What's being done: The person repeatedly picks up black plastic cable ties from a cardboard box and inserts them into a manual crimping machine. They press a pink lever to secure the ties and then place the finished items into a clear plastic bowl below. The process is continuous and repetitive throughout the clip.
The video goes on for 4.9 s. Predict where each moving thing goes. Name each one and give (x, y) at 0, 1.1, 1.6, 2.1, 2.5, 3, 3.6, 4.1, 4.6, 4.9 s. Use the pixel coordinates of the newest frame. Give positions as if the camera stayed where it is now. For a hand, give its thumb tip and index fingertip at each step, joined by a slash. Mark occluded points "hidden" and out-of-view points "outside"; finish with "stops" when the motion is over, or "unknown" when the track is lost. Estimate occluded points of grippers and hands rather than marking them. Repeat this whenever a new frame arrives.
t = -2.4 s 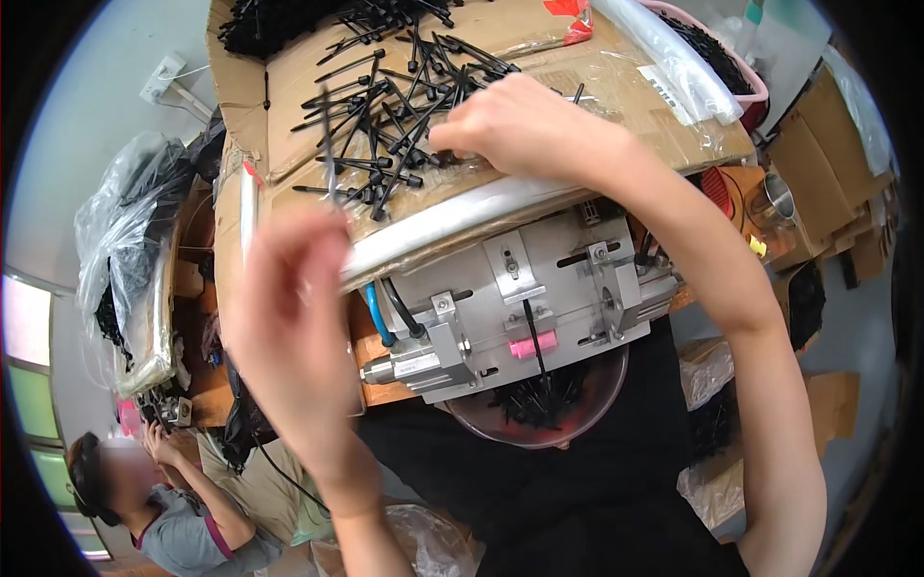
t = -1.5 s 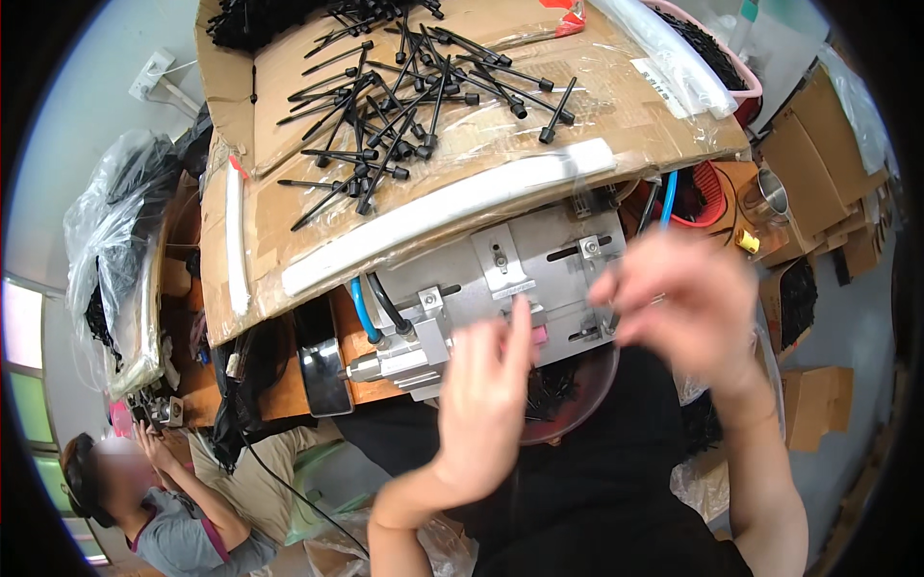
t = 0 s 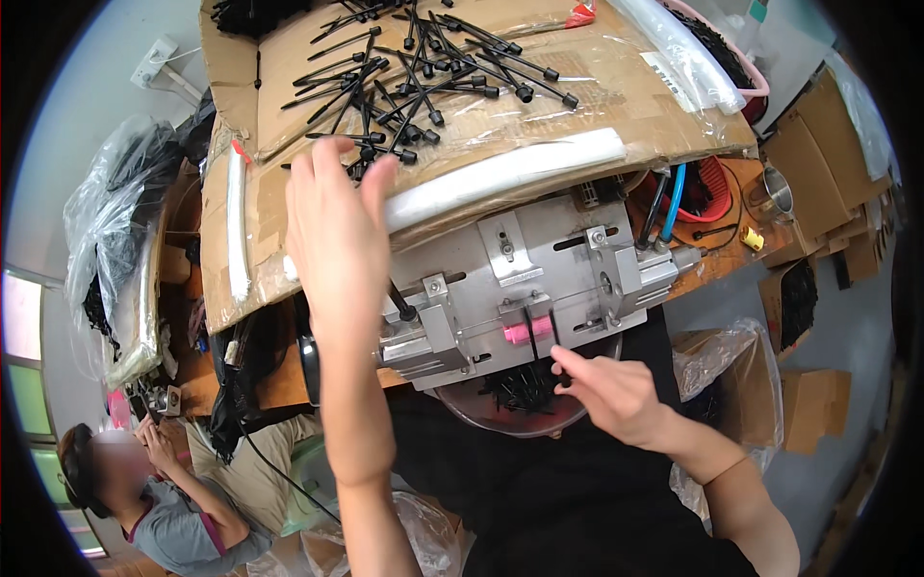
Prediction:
black cable tie: (540, 85) (548, 17) (644, 156) (526, 319) hidden hidden hidden hidden hidden hidden
black cable tie: hidden hidden (358, 178) (373, 168) (523, 309) (533, 336) hidden hidden hidden hidden
black cable tie: hidden (356, 167) (356, 167) (356, 167) (356, 167) (362, 163) (426, 166) (529, 304) (522, 306) (521, 304)
black cable tie: hidden hidden (515, 62) (515, 62) (515, 62) (515, 62) (588, 35) (697, 135) (632, 277) (590, 298)
left hand: (376, 156)/(343, 151) (496, 392)/(490, 340) (520, 384)/(528, 322) (359, 241)/(366, 207) (541, 380)/(531, 329) (434, 202)/(421, 177) (394, 237)/(402, 220) (540, 372)/(531, 322) (541, 377)/(528, 324) (546, 379)/(531, 320)
right hand: (564, 384)/(557, 345) (589, 62)/(575, 42) (623, 304)/(634, 254) (538, 379)/(527, 330) (570, 370)/(577, 315) (576, 156)/(582, 134) (616, 55)/(595, 40) (748, 194)/(714, 167) (616, 360)/(625, 331) (587, 371)/(588, 343)

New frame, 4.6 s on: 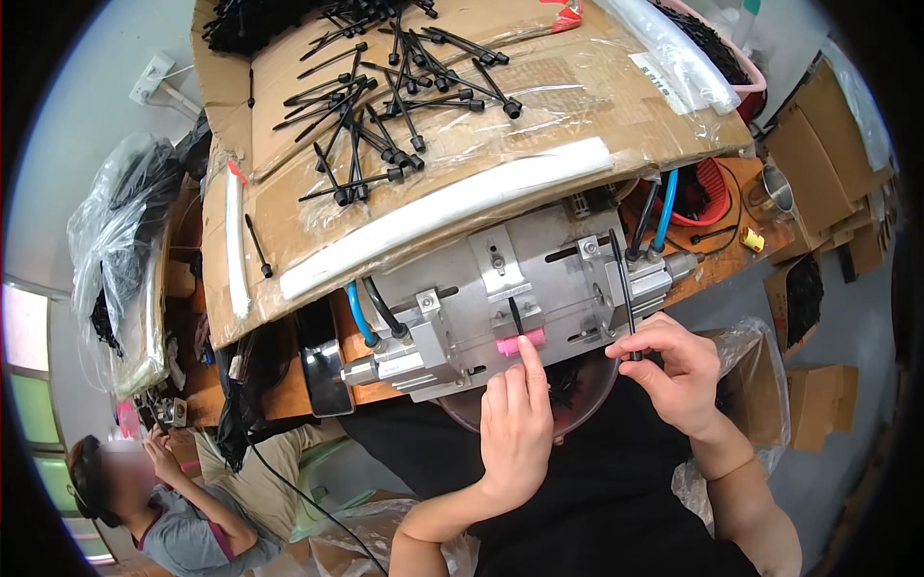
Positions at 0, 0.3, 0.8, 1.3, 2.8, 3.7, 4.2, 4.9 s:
black cable tie: (625, 291) (583, 312) (520, 328) hidden hidden hidden hidden hidden
black cable tie: (351, 185) (351, 185) (397, 203) (521, 321) hidden hidden hidden hidden
black cable tie: (328, 172) (328, 172) (328, 172) (328, 172) (510, 320) hidden hidden hidden
black cable tie: (495, 88) (495, 88) (495, 88) (495, 88) (653, 131) hidden hidden hidden
black cable tie: hidden hidden hidden hidden (427, 145) (417, 117) (543, 234) (521, 341)
black cable tie: hidden hidden hidden hidden (379, 170) (501, 339) (501, 315) hidden
black cable tie: hidden hidden hidden hidden (350, 182) (350, 182) (350, 182) (460, 268)
left hand: (540, 387)/(524, 336) (544, 390)/(527, 332) (415, 210)/(397, 195) (543, 386)/(531, 340) (530, 389)/(524, 335) (508, 413)/(506, 357) (511, 389)/(513, 324) (493, 384)/(481, 333)
right hand: (612, 372)/(620, 344) (584, 383)/(583, 357) (534, 391)/(525, 344) (565, 386)/(573, 334) (651, 256)/(655, 195) (448, 182)/(438, 166) (569, 339)/(564, 313) (560, 385)/(556, 330)

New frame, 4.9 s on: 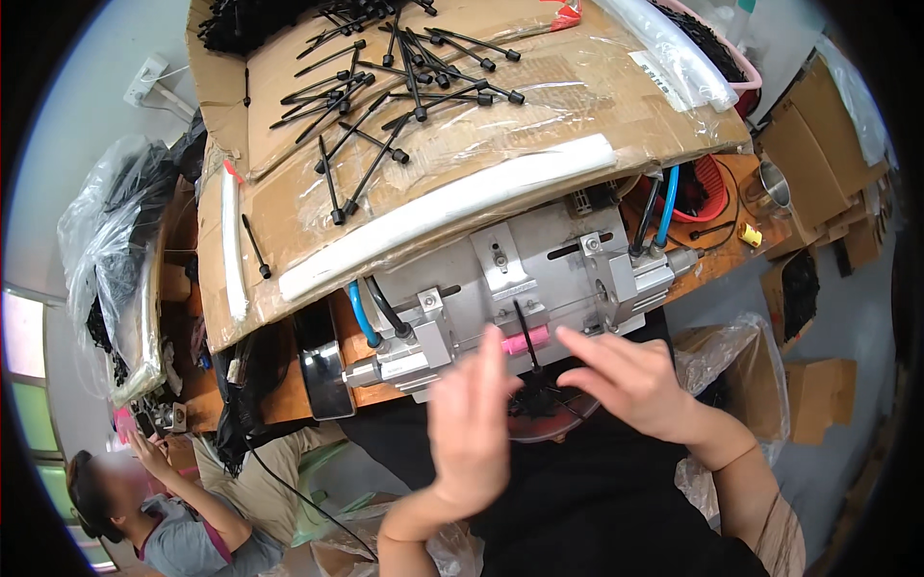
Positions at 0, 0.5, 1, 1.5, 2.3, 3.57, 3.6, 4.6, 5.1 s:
black cable tie: (467, 264) (526, 313) hidden hidden hidden hidden hidden hidden hidden
black cable tie: (375, 166) (375, 166) (395, 156) (527, 315) hidden hidden hidden hidden hidden
black cable tie: (411, 79) (411, 79) (421, 90) (587, 11) (532, 323) hidden hidden hidden hidden
black cable tie: hidden hidden hidden (467, 141) (467, 141) (528, 318) (532, 317) hidden hidden
black cable tie: (351, 131) (351, 131) (351, 131) (351, 131) (351, 131) (347, 168) (346, 171) hidden hidden
black cable tie: hidden hidden hidden (423, 142) (423, 142) (423, 142) (423, 142) (530, 330) (532, 353)
black cable tie: (374, 141) (374, 141) (374, 141) (374, 141) (374, 141) (374, 141) (374, 141) (324, 185) (338, 215)
left hand: (500, 382)/(490, 329) (550, 384)/(538, 331) (381, 226)/(385, 207) (549, 387)/(539, 334) (363, 243)/(360, 225) (358, 226)/(352, 168) (367, 236)/(357, 172) (334, 221)/(330, 185) (375, 258)/(365, 235)
right hand: (567, 381)/(563, 326) (601, 340)/(603, 296) (442, 101)/(425, 102) (631, 39)/(596, 6) (542, 391)/(530, 341) (540, 388)/(529, 339) (542, 387)/(531, 336) (548, 392)/(535, 346) (514, 141)/(524, 103)

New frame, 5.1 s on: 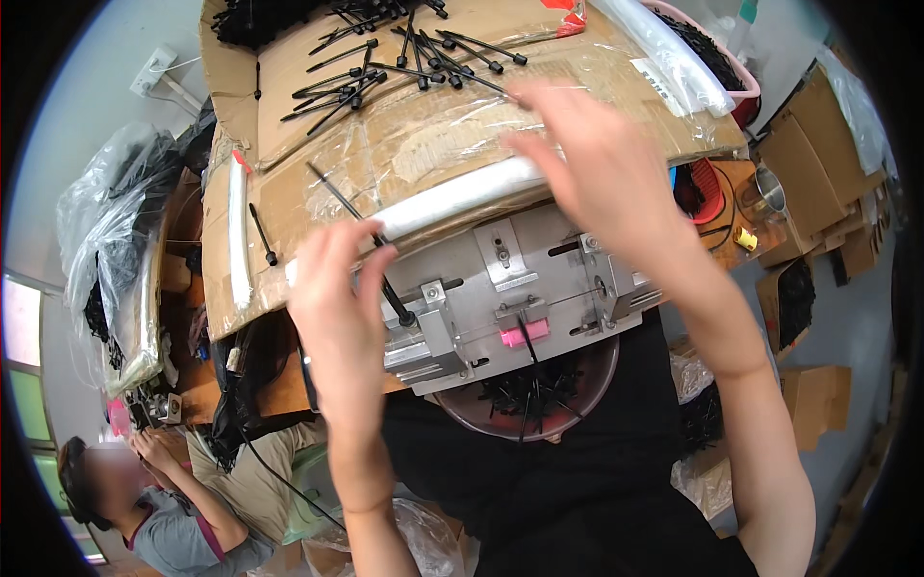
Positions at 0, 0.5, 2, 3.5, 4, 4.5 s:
black cable tie: (345, 203) (526, 312) hidden hidden hidden hidden
black cable tie: (495, 88) (582, 82) hidden hidden hidden hidden
black cable tie: hidden hidden hidden (404, 150) (479, 284) (519, 305)
black cable tie: hidden hidden hidden (423, 132) outside (682, 70)
left hand: (377, 251)/(368, 228) (529, 395)/(534, 332) (543, 382)/(530, 321) (407, 198)/(408, 167) (493, 365)/(498, 308) (534, 382)/(533, 318)
right hand: (515, 140)/(525, 103) (605, 147)/(590, 128) (610, 349)/(612, 303) (456, 157)/(445, 146) outside (736, 118)/(704, 91)

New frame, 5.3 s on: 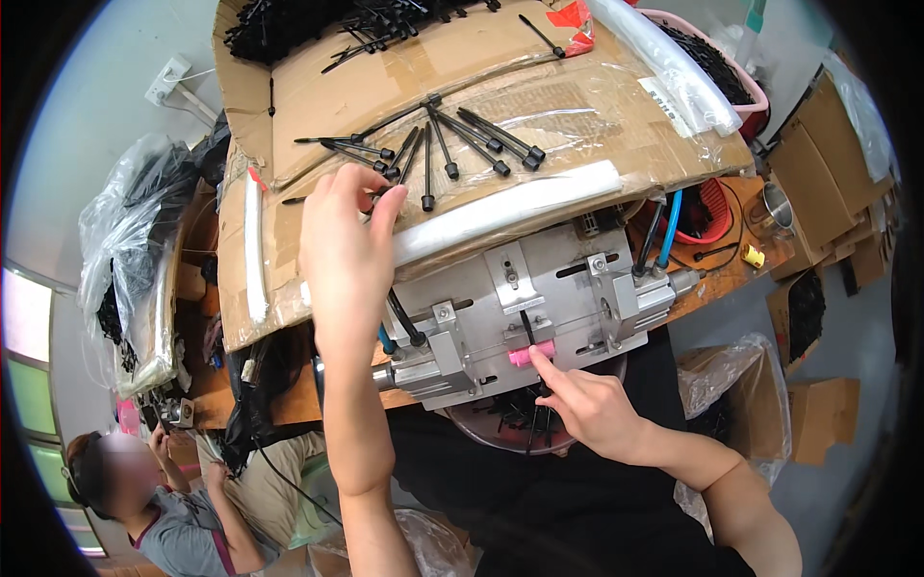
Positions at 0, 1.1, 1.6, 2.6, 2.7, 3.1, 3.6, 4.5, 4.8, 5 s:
black cable tie: (504, 133) (598, 112) (530, 333) hidden hidden hidden hidden hidden hidden hidden
black cable tie: (427, 167) (427, 167) (426, 166) (532, 325) (532, 323) (537, 360) hidden hidden hidden hidden
black cable tie: (296, 201) (296, 201) (296, 201) (296, 201) (296, 201) (296, 201) (340, 242) (532, 329) (527, 328) (543, 351)
black cable tie: (498, 138) (498, 138) (498, 138) (463, 127) (464, 120) (512, 109) (492, 31) (694, 164) (612, 319) (559, 343)
black cable tie: (378, 192) (529, 325) hidden hidden hidden hidden hidden hidden hidden hidden
left hand: (395, 192)/(375, 194) (546, 400)/(541, 343) (435, 211)/(435, 195) (548, 392)/(541, 336) (549, 391)/(542, 337) (524, 362)/(519, 308) (377, 298)/(365, 293) (559, 398)/(542, 349) (552, 399)/(537, 344) (483, 274)/(453, 230)
right hand: (542, 401)/(535, 347) (612, 184)/(613, 157) (542, 400)/(535, 347) (490, 171)/(484, 146) (500, 155)/(498, 137) (534, 144)/(534, 131) outside (765, 228)/(732, 193) (613, 372)/(619, 335) (565, 407)/(562, 355)

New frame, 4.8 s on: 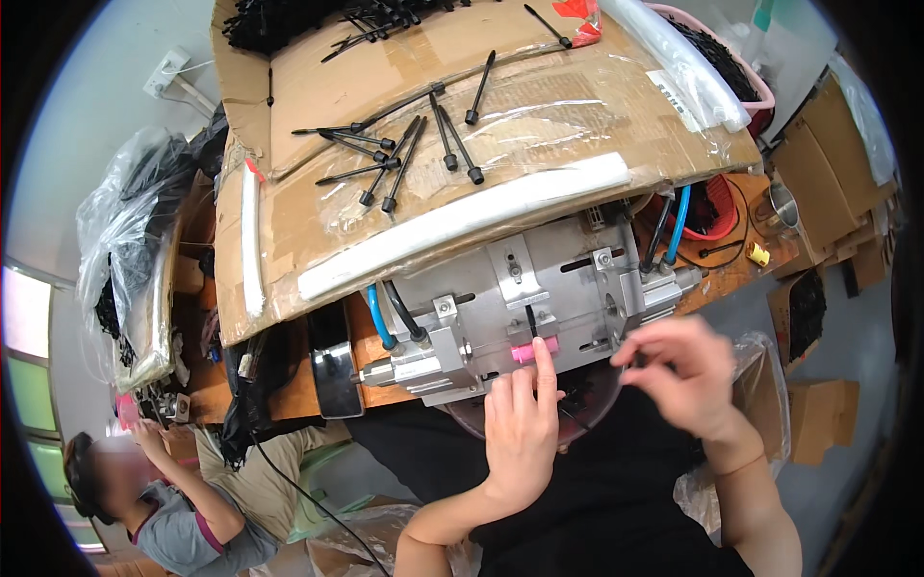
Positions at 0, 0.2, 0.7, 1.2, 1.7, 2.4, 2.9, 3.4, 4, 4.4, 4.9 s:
black cable tie: (531, 323) (548, 347) hidden hidden hidden hidden hidden hidden hidden hidden hidden
black cable tie: (624, 317) (565, 340) (545, 341) hidden hidden hidden hidden hidden hidden hidden hidden
black cable tie: (481, 88) (481, 88) (481, 88) (522, 96) (537, 338) hidden hidden hidden hidden hidden hidden
black cable tie: (358, 170) (358, 170) (359, 184) (539, 322) hidden hidden hidden hidden hidden hidden hidden
black cable tie: (406, 164) (406, 164) (406, 164) (406, 164) (409, 158) (542, 323) hidden hidden hidden hidden hidden
black cable tie: (459, 144) (459, 144) (459, 144) (459, 144) (459, 144) (489, 132) (555, 345) (537, 344) hidden hidden hidden
black cable tie: (390, 160) (390, 160) (390, 160) (390, 160) (390, 160) (390, 160) (409, 144) (418, 281) (526, 322) hidden hidden
black cable tie: (547, 26) (547, 26) (547, 26) (547, 26) (547, 26) (547, 26) (547, 26) (547, 26) (586, 131) (538, 335) hidden
black cable tie: (442, 134) (442, 134) (442, 134) (442, 134) (442, 134) (442, 134) (442, 134) (442, 134) (442, 134) (445, 127) (533, 331)
left hand: (556, 396)/(542, 339) (488, 267)/(457, 220) (401, 252)/(388, 239) (550, 395)/(546, 340) (401, 204)/(400, 187) (557, 398)/(553, 345) (389, 208)/(388, 176) (455, 361)/(440, 297) (538, 385)/(542, 324) (454, 175)/(458, 142) (545, 411)/(542, 348)
right hand: (620, 371)/(629, 333) (569, 405)/(567, 352) (561, 372)/(542, 314) (528, 126)/(523, 93) (560, 394)/(548, 349) (476, 146)/(478, 133) (565, 400)/(559, 355) (559, 246)/(560, 194) (634, 207)/(627, 182) (546, 396)/(541, 347) (591, 395)/(608, 325)

